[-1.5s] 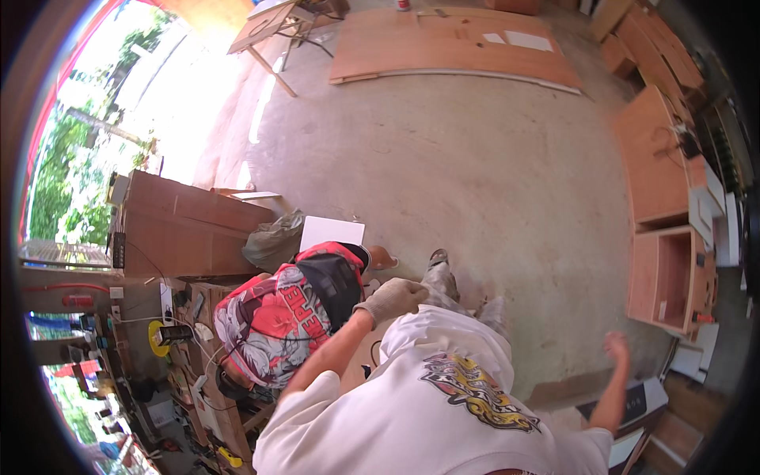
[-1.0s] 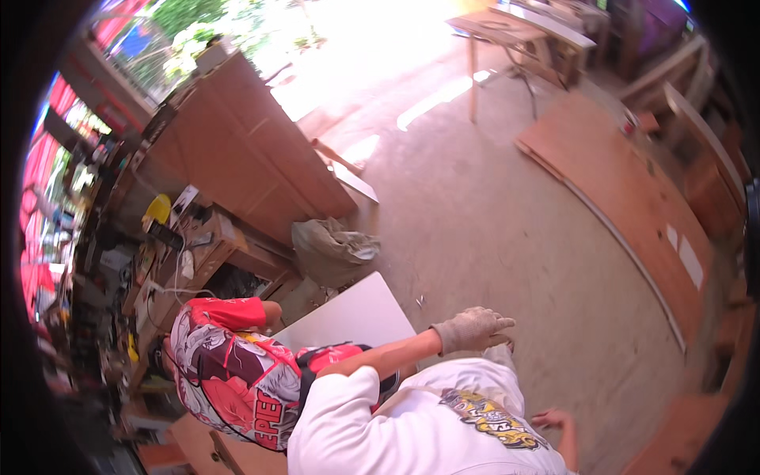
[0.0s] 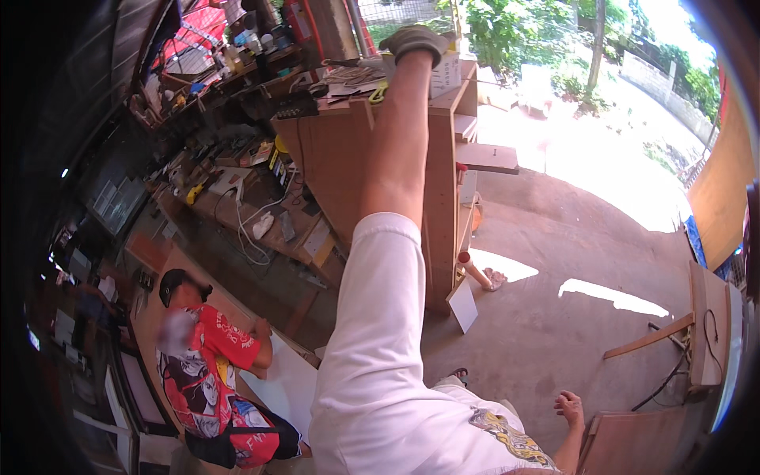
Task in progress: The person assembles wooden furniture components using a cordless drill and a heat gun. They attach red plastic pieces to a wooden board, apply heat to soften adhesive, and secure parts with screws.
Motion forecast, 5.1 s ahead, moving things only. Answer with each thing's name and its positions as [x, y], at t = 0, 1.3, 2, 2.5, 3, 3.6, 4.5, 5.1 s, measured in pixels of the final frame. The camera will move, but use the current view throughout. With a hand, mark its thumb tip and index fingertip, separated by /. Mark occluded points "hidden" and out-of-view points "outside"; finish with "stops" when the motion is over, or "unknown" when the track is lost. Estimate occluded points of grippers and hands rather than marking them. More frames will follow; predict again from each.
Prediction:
black tape measure: hidden outside outside [198, 457] [176, 455] hidden hidden hidden
left hand: [449, 34]/[415, 33] outside outside outside outside outside unknown
right hand: [560, 398]/[560, 392] outside [269, 474]/outside [193, 454]/[194, 456] [170, 453]/[168, 448] [154, 452]/[153, 447] unknown

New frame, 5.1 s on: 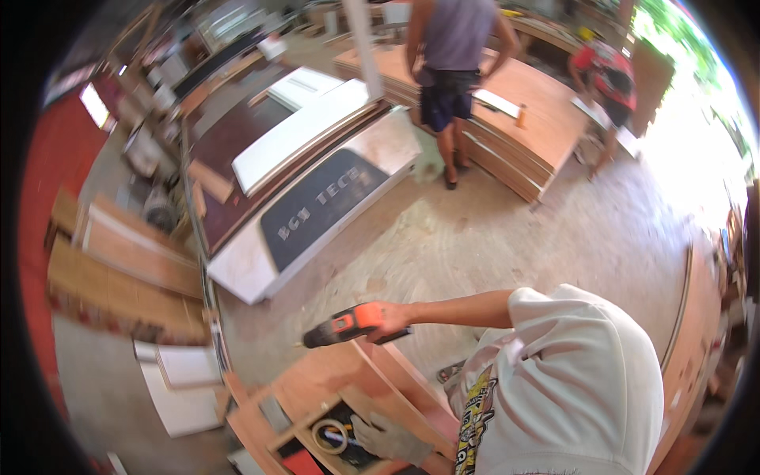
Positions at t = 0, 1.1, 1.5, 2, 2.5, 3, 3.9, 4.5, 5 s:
orange and black cordless drill: [359, 322] [568, 242] [577, 249] [508, 165] hidden hidden hidden [355, 52] [346, 56]
left hand: [370, 416]/[355, 419] [471, 149]/[467, 144] [453, 126]/[448, 127] [451, 73]/[449, 71] [409, 73]/[401, 77] [382, 64]/[378, 70] [318, 54]/[314, 60] [301, 51]/[299, 56] [316, 1]/outside
right hand: [368, 341]/[358, 330] [572, 241]/[570, 244] [562, 254]/[563, 254] [502, 176]/[506, 182] [489, 128]/[494, 133] [463, 93]/[468, 96] [386, 70]/[390, 71] [351, 53]/[352, 53] [340, 55]/[340, 57]

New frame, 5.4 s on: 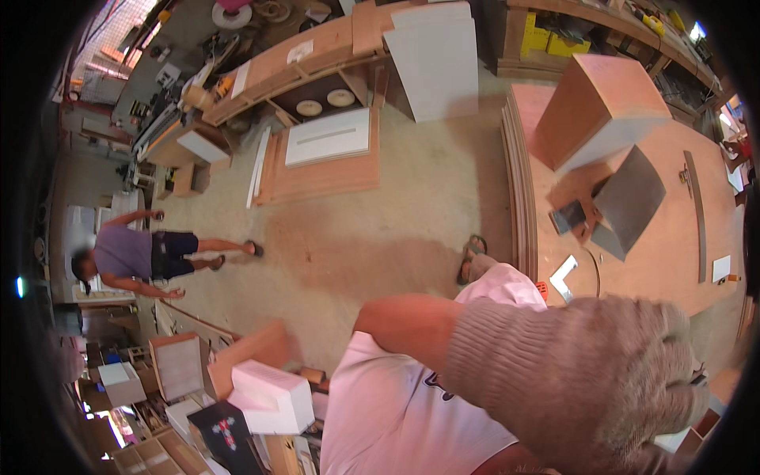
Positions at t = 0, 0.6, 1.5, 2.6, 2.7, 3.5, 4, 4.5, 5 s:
orange and black cordless drill: [541, 290] [517, 216] [327, 29] [329, 38] stops
right hand: [527, 306]/[532, 309] [512, 231]/[518, 239] [335, 37]/[335, 26] [330, 43]/[327, 43] [329, 43]/[326, 42] [358, 46]/[356, 45] [346, 7]/[346, 8] [369, 61]/[369, 63] [369, 78]/[367, 79]

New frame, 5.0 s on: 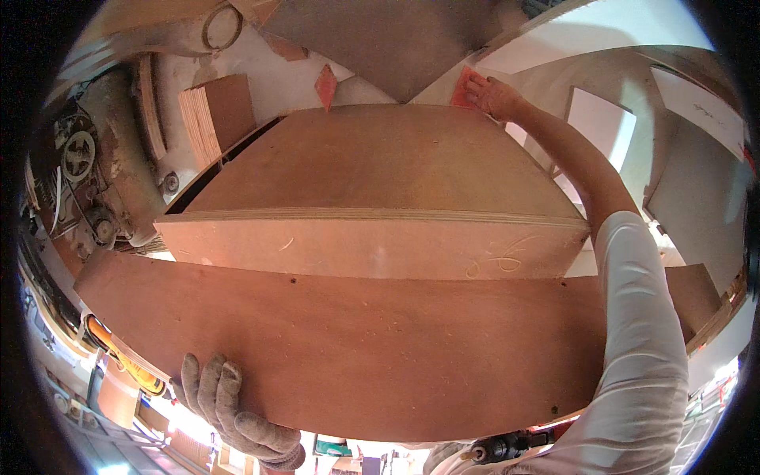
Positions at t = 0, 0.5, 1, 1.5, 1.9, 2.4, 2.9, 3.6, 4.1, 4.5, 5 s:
clean red plastic scraper: [465, 89] [467, 94] [475, 80] [322, 93] [274, 98] hidden hidden outside outside outside outside
glue-stained red plastic scraper: [325, 87] [325, 87] [325, 87] [283, 94] [248, 104] hidden outside outside outside outside outside
left hand: [252, 419]/[230, 369] [259, 432]/[232, 378] [253, 420]/[243, 370] [255, 423]/[251, 372] [259, 393]/[246, 363] [238, 335]/[222, 313] unknown
right hand: [479, 108]/[468, 96] [475, 97]/[458, 79] [469, 86]/[468, 85] [319, 92]/[320, 99] [280, 76]/[278, 88] unknown

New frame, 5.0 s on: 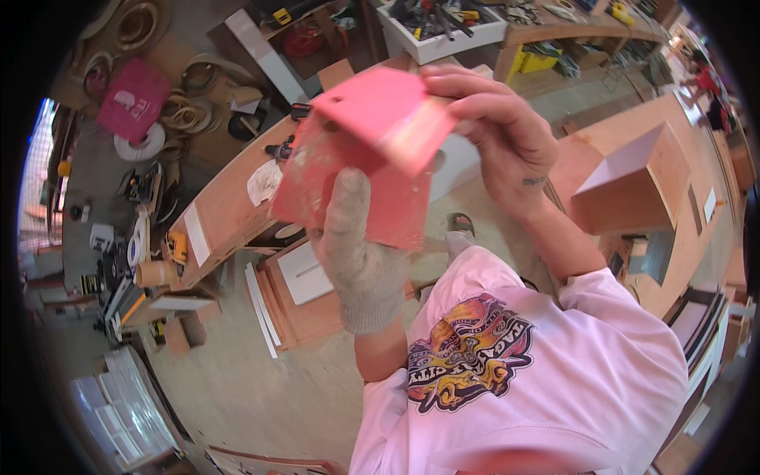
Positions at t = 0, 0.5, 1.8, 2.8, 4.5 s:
clean red plastic scraper: [386, 116] [526, 27] [526, 61] [633, 42] [601, 40]
glue-stained red plastic scraper: [350, 190] [488, 36] [569, 8] [620, 34] [604, 37]
left hand: [346, 175]/[337, 120] [515, 32]/outside outside [607, 31]/outside [582, 55]/[569, 6]
right hand: [451, 122]/[462, 83] [541, 57]/[528, 43] [548, 44]/[536, 62] [632, 72]/[640, 59] [611, 65]/[606, 61]

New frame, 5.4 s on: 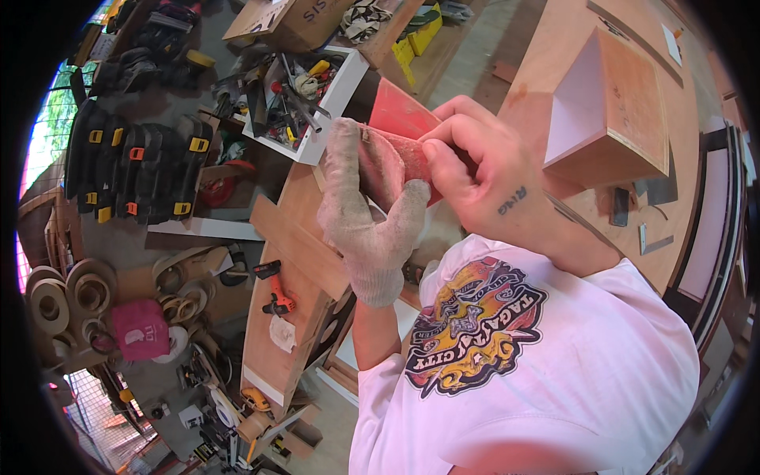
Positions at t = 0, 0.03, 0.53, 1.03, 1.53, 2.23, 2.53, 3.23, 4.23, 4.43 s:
clean red plastic scraper: [400, 116] [400, 116] [399, 147] [397, 181] [402, 219] [425, 180] [452, 183] [459, 123] [275, 118] [270, 131]
glue-stained red plastic scraper: [380, 169] [378, 169] [369, 187] [378, 192] [284, 264] [306, 259] [329, 267] [349, 282] [277, 118] [269, 132]
glue-stained red plastic scraper: [410, 160] [409, 160] [395, 189] [387, 192] [369, 214] [401, 232] [420, 247] [443, 235] [279, 116] [272, 131]
left hand: [405, 185]/[345, 129] [408, 184]/[346, 131] [428, 214]/[345, 141] [391, 203]/[381, 186] [269, 281]/[271, 273] [285, 290]/[267, 251] [346, 291]/[301, 245] [394, 274]/[352, 218] [336, 294]/[330, 294] [314, 305]/[310, 311]
right hand: [431, 150]/[433, 151] [430, 149]/[431, 150] [408, 240]/[391, 202] [395, 201]/[399, 203] [419, 190]/[398, 197] [444, 191]/[427, 194] [463, 208]/[456, 209] [500, 157]/[501, 146] [288, 110]/[300, 102] [294, 172]/[298, 160]

